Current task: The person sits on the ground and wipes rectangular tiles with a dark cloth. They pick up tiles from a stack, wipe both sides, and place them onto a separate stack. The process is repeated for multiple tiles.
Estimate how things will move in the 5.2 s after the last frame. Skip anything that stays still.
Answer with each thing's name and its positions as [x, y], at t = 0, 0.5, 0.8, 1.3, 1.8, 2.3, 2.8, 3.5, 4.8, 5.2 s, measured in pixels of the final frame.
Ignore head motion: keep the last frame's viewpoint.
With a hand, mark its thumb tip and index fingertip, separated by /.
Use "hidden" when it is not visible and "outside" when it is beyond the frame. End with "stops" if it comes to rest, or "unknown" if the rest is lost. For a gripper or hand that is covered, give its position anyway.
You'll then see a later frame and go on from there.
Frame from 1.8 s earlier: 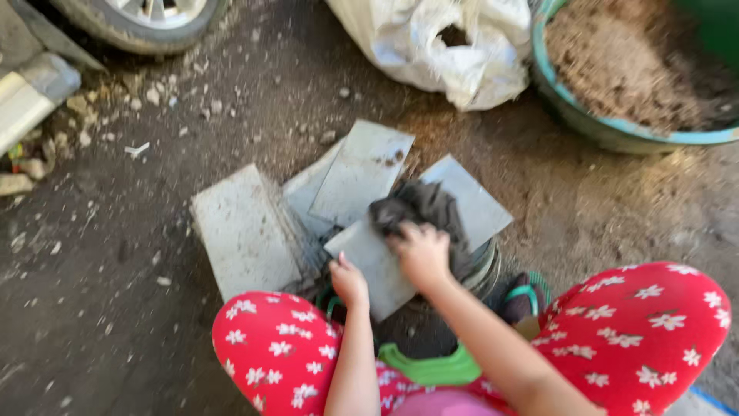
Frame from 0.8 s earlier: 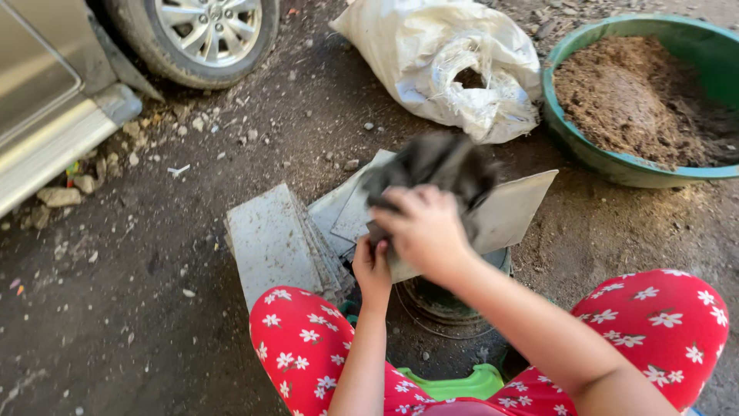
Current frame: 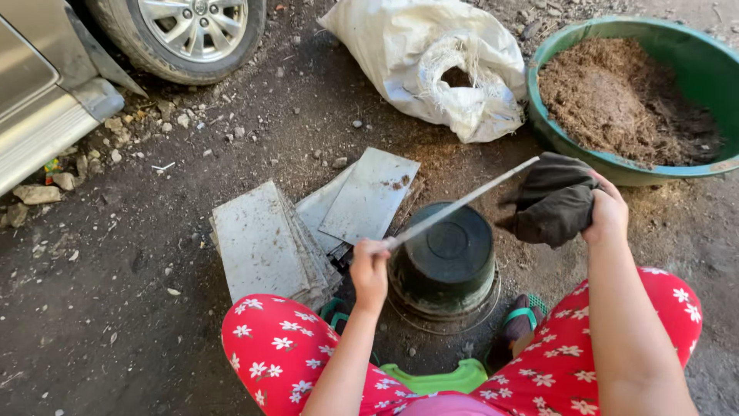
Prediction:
dark cloth: [552, 200] [557, 199] [502, 218] [403, 256] [521, 198] [416, 243] [534, 223] [547, 174] [432, 219] [462, 218]
gray rectangular tile: [462, 202] [449, 244] [442, 254] [454, 252] [451, 257] [445, 257] [431, 256] [431, 255] [426, 248] [430, 265]
left hand: [382, 250]/[382, 247] [385, 288]/[385, 278] [393, 281]/[399, 282] [386, 287]/[389, 284] [382, 287]/[384, 284] [369, 275]/[373, 273] [363, 272]/[367, 270] [437, 238]/[429, 231] [359, 266]/[356, 273] [357, 281]/[355, 286]
right hand: [588, 189]/[588, 166] [591, 190]/[587, 163] [526, 195]/[506, 175] [390, 280]/[382, 265] [503, 190]/[499, 184] [397, 274]/[385, 262] [524, 218]/[519, 204] [579, 160]/[575, 137] [435, 224]/[420, 212] [420, 227]/[415, 215]

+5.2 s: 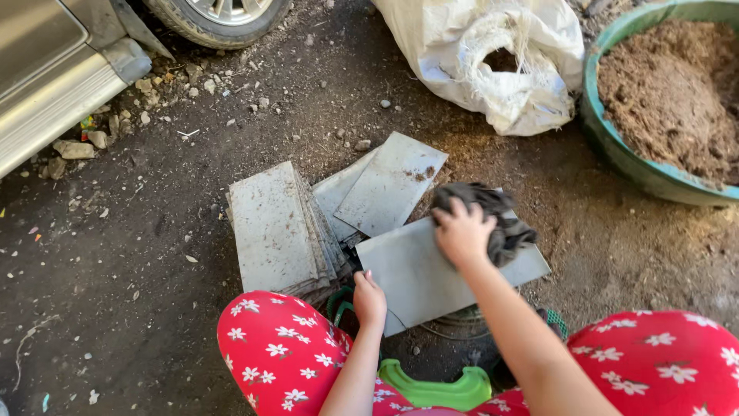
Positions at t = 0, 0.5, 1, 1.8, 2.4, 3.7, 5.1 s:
dark cloth: [487, 221] [567, 185] [443, 252] [588, 183] [583, 196] [603, 209] [480, 241]
gray rectangular tile: [447, 263] [456, 260] [455, 255] [448, 235] [450, 226] [461, 211] [404, 200]
left hand: [369, 271]/[367, 275] [373, 266]/[372, 272] [374, 254]/[372, 263] [368, 229]/[368, 226] [368, 222]/[366, 219] [401, 266]/[415, 243] [353, 227]/[356, 216]
right hand: [441, 226]/[436, 211] [551, 164]/[549, 159] [402, 275]/[394, 252] [592, 173]/[590, 150] [560, 197]/[556, 180] [623, 204]/[624, 179] [476, 241]/[487, 219]

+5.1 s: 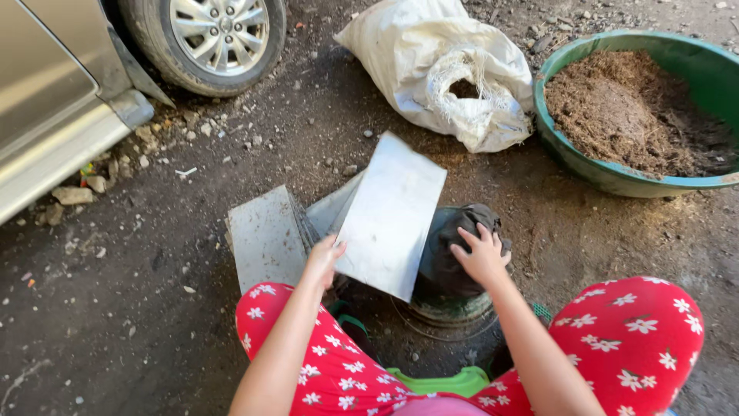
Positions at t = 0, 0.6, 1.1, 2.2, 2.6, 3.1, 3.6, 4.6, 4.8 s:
dark cloth: [462, 245] [463, 249] [464, 253] [464, 253] [473, 252] [478, 263] [468, 254] [466, 248] [497, 240]
gray rectangular tile: [390, 215] [475, 198] outside hidden hidden hidden hidden hidden hidden
gray rectangular tile: [380, 202] [380, 202] [380, 202] [380, 202] [380, 202] [376, 208] [332, 129] [374, 186] [403, 206]
left hand: [345, 243]/[347, 233] [347, 233]/[352, 218] [334, 231]/[344, 225] [340, 242]/[335, 235] [370, 254]/[370, 256] [362, 238]/[361, 245] [312, 159]/[307, 160] [316, 216]/[317, 212] [342, 255]/[343, 248]
right hand: [458, 246]/[466, 225] [526, 229]/[519, 217] outside unknown

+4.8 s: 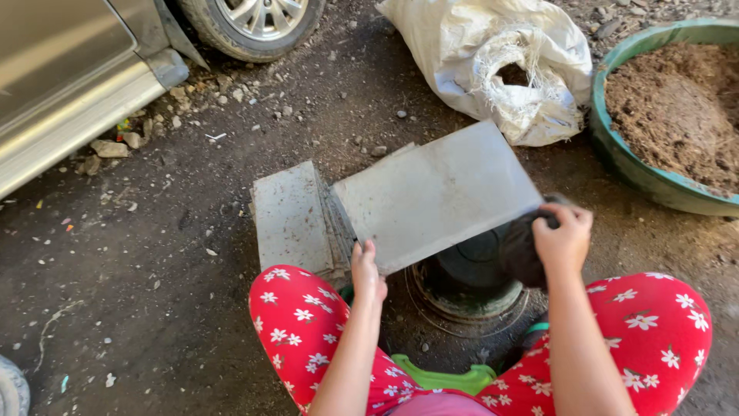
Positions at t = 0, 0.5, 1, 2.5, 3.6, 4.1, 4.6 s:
dark cloth: [535, 243] [509, 203] [455, 243] [486, 198] [585, 176] [466, 165] [385, 137]
gray rectangular tile: [436, 196] [458, 251] [465, 257] [460, 250] [467, 251] stops
left hand: [367, 239]/[368, 232] [400, 273]/[402, 269] [392, 284]/[396, 284] [402, 268]/[401, 262] [442, 325]/[440, 325] [381, 152]/[389, 167] [349, 143]/[351, 146]
right hand: [540, 221]/[543, 209] [524, 192]/[520, 171] [437, 269]/[435, 252] [476, 221]/[462, 207] [631, 170]/[622, 132] [472, 157]/[470, 125] [376, 137]/[395, 104]

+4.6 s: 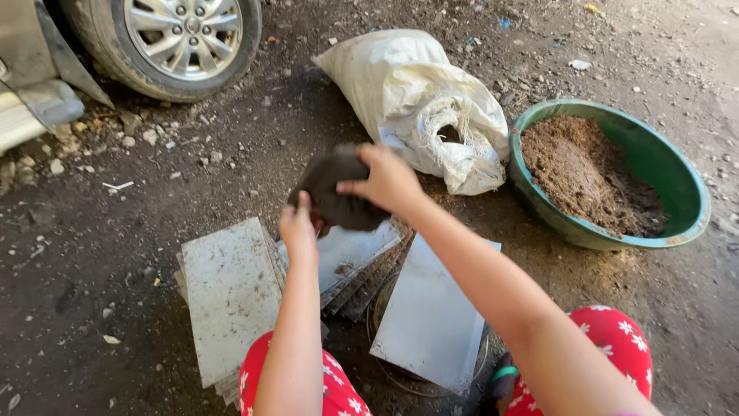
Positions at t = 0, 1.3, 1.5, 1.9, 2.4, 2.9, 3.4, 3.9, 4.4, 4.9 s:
dark cloth: [343, 192] [350, 194] [363, 225] [467, 227] [436, 296] [421, 297] [405, 298] [552, 274] [398, 311] [545, 268]
gray rectangular tile: [436, 310] [436, 310] [436, 310] [436, 310] [434, 313] [437, 315] [418, 318] [426, 309] [423, 306] [418, 305]
left hand: [301, 197]/[302, 200] [325, 203]/[345, 195] [342, 211]/[358, 207] [367, 238]/[353, 230] [396, 361]/[389, 364] [362, 263]/[361, 258] [346, 268]/[336, 284] [342, 306]/[340, 322] [343, 307]/[341, 320] [338, 310]/[342, 316]
right hand: [341, 195]/[357, 162] [375, 163]/[355, 171] [389, 189]/[363, 202] [483, 199]/[468, 187] [405, 319]/[414, 272] [398, 323]/[390, 291] [386, 318]/[375, 294] [514, 262]/[512, 251] [388, 326]/[371, 306] [524, 269]/[518, 245]

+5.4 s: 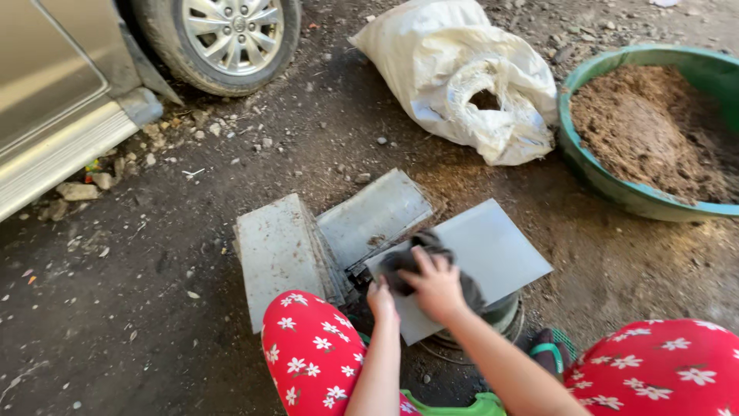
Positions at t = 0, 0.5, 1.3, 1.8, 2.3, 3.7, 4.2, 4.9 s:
dark cloth: [425, 268] [454, 173] [606, 202] [572, 204] [515, 199] [530, 244] [507, 209] [513, 219]
gray rectangular tile: [460, 269] [474, 236] [479, 254] [469, 262] [472, 271] [457, 279] [456, 277] [454, 292]
left hand: [380, 269]/[385, 267] [403, 246]/[402, 241] [432, 289]/[443, 283] [403, 299]/[410, 293] [492, 176]/[497, 172] [396, 304]/[395, 309] [381, 286]/[384, 293] [386, 301]/[386, 309]
right hand: [426, 284]/[406, 267] [474, 199]/[452, 183] [625, 185]/[629, 169] [598, 182]/[587, 176] [530, 200]/[527, 175] [517, 251]/[506, 233] [503, 224]/[486, 210] [494, 218]/[483, 210]

